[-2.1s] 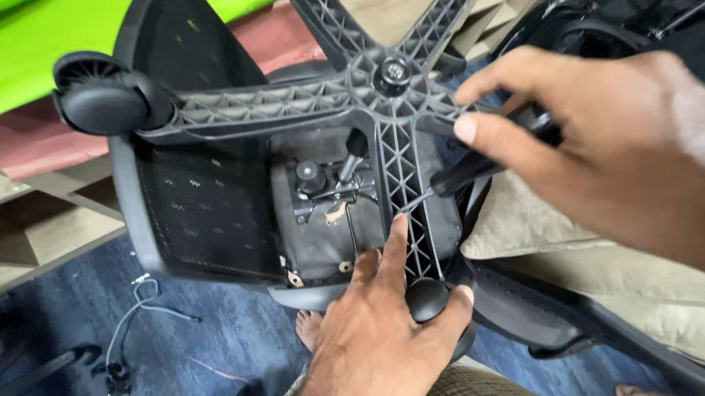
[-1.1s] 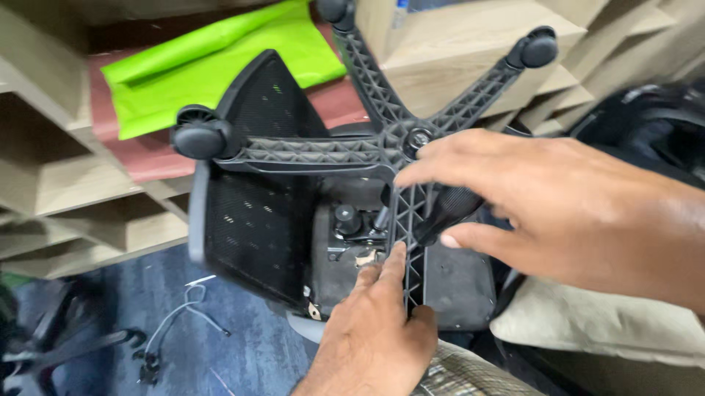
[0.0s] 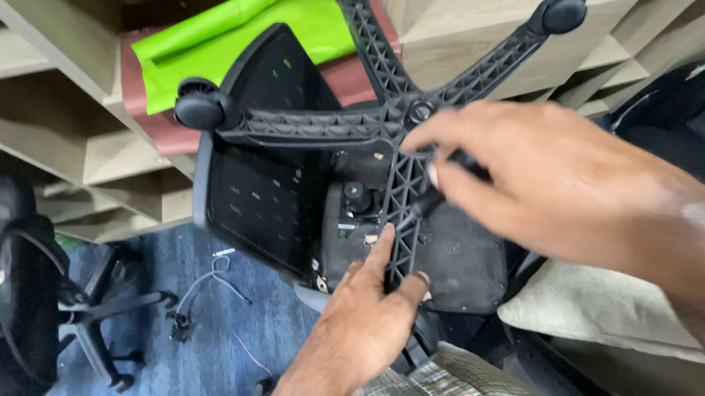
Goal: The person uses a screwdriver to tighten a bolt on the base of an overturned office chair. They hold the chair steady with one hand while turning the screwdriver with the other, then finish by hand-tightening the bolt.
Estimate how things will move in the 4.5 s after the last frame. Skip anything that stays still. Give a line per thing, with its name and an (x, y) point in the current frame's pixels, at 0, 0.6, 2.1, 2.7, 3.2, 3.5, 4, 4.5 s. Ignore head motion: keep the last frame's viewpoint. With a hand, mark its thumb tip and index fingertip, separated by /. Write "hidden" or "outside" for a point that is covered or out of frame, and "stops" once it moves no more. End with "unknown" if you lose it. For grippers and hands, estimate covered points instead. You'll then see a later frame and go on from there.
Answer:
black-handled screwdriver: (430, 198) (454, 180) (520, 221) (464, 205) (467, 189) (437, 193) (428, 177) (435, 202)
black office chair with five-star wheeled base: (410, 134) (406, 140) (401, 151) (403, 146) (408, 148) (412, 149) (401, 147) (406, 148)
left hand: (418, 278)/(376, 230) (387, 302)/(380, 222) (374, 291)/(389, 236) (373, 290)/(396, 240) (376, 294)/(394, 242) (375, 297)/(393, 246) (421, 337)/(377, 277) (438, 326)/(380, 253)
right hand: (430, 178)/(410, 132) (451, 193)/(464, 149) (548, 209)/(544, 191) (461, 195)/(456, 164) (458, 193)/(481, 159) (413, 194)/(406, 144) (403, 174)/(415, 115) (429, 135)/(457, 119)

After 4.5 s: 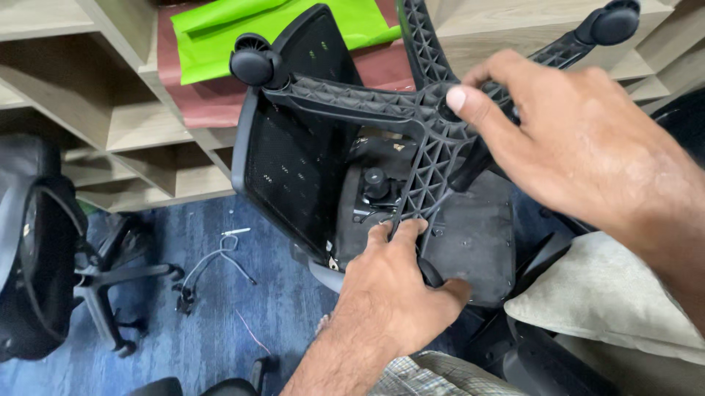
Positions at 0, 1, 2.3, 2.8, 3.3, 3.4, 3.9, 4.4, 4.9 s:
black-handled screwdriver: (468, 171) (455, 169) (484, 172) (493, 183) (475, 162) (460, 168) (462, 157) (459, 155) (387, 118)
black office chair with five-star wheeled base: (443, 121) (400, 120) (437, 130) (439, 120) (431, 119) (426, 121) (435, 117) (438, 118) (422, 107)
left hand: (460, 288)/(406, 222) (413, 301)/(403, 256) (447, 286)/(382, 202) (443, 292)/(376, 204) (433, 306)/(376, 214) (441, 298)/(377, 202) (436, 307)/(378, 210) (439, 311)/(379, 211) (438, 244)/(331, 97)
right hand: (471, 102)/(496, 94) (462, 151)/(475, 143) (477, 189)/(470, 137) (519, 179)/(522, 164) (484, 162)/(481, 141) (468, 183)/(465, 151) (466, 171)/(462, 118) (470, 145)/(470, 94) (413, 204)/(421, 125)

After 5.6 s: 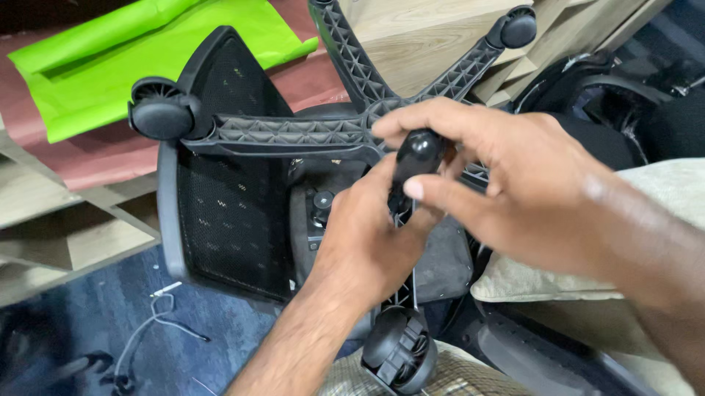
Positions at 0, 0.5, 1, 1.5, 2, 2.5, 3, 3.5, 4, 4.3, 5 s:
black-handled screwdriver: (410, 171) (389, 154) (380, 157) (392, 159) (380, 140) (401, 119) (422, 125) (437, 126) (438, 129) (437, 127) (461, 118)
black office chair with five-star wheeled base: (397, 137) (397, 137) (405, 141) (400, 140) (391, 137) (405, 125) (404, 129) (410, 126) (414, 127) stops
left hand: (428, 206)/(423, 166) (439, 177)/(403, 117) (434, 172)/(394, 129) (428, 183)/(425, 111) (397, 156)/(405, 81) (443, 119)/(428, 43) (452, 136)/(436, 59) (455, 144)/(456, 57) (468, 141)/(449, 67) (460, 145)/(458, 59) (456, 136)/(468, 46)
right hand: (423, 188)/(389, 130) (440, 238)/(447, 166) (371, 262)/(389, 236) (382, 260)/(398, 212) (377, 253)/(393, 215) (387, 251)/(394, 207) (394, 243)/(403, 209) (407, 251)/(411, 204) stops

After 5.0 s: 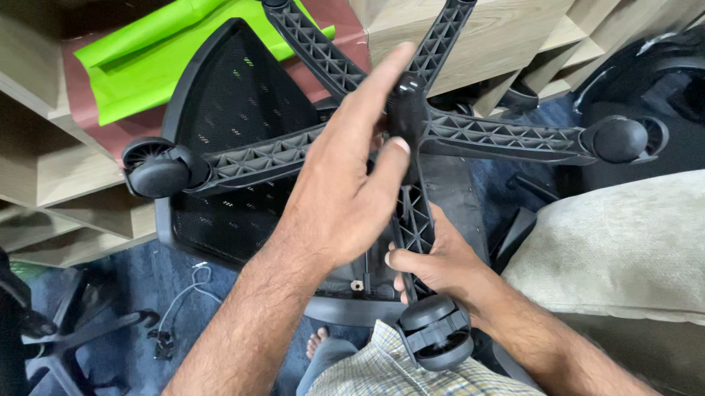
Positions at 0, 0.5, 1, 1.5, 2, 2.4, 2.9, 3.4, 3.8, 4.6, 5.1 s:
black-handled screwdriver: (408, 130) (461, 119) (395, 134) (389, 104) (416, 145) (417, 140) (417, 133) (442, 119) (432, 121) (427, 132) (437, 137)
left hand: (404, 150)/(410, 49) (472, 142)/(457, 38) (434, 156)/(414, 59) (407, 128)/(395, 17) (433, 172)/(445, 77) (444, 173)/(435, 94) (434, 154)/(439, 68) (457, 129)/(476, 62) (463, 126)/(463, 39) (450, 131)/(454, 74) (448, 159)/(463, 91)
right hand: (388, 260)/(398, 209) (394, 258)/(409, 204) (394, 267)/(407, 210) (391, 275)/(402, 225) (389, 278)/(404, 231) (395, 276)/(414, 220) (376, 271)/(399, 199) (381, 262)/(403, 189) (380, 257)/(395, 184) (388, 265)/(405, 190) (390, 265)/(393, 198)

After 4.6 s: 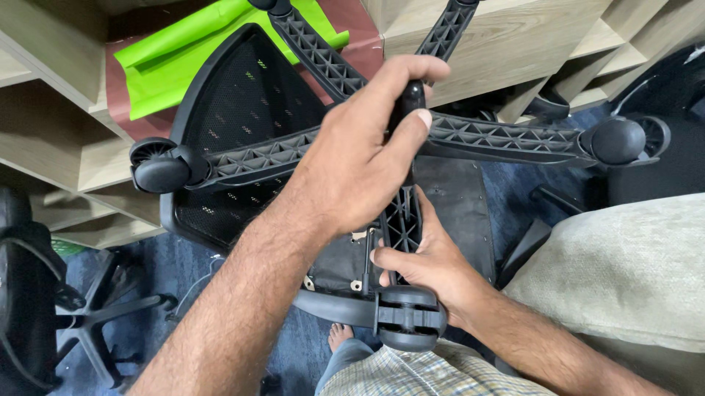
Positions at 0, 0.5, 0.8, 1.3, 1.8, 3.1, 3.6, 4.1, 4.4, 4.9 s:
black-handled screwdriver: (409, 126) (420, 133) (402, 130) (410, 132) (415, 98) (424, 127) (418, 128) (407, 133) (407, 131) (412, 137)
left hand: (429, 125)/(437, 72) (429, 154)/(447, 88) (430, 149)/(429, 70) (422, 149)/(441, 45) (446, 105)/(444, 9) (453, 137)/(462, 59) (443, 122)/(446, 49) (454, 127)/(448, 67) (436, 134)/(435, 69) (431, 141)/(458, 66)
right hand: (378, 259)/(405, 189) (379, 259)/(392, 196) (381, 257)/(404, 185) (378, 260)/(403, 186) (379, 262)/(406, 187) stops

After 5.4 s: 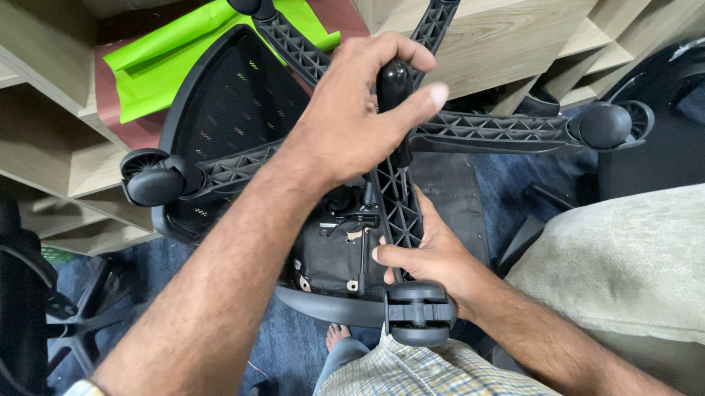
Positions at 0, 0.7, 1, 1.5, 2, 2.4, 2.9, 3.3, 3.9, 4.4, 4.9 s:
black-handled screwdriver: (397, 116) (365, 97) (367, 114) (365, 132) (360, 135) (372, 132) (364, 133) (359, 131) (363, 122) (374, 124) (363, 126)
left hand: (445, 102)/(428, 69) (389, 93)/(384, 11) (392, 116)/(393, 37) (401, 125)/(368, 93) (406, 130)/(380, 79) (395, 130)/(408, 59) (407, 113)/(396, 79) (399, 126)/(366, 65) (392, 101)/(388, 59) (410, 106)/(404, 62) (378, 127)/(381, 61)

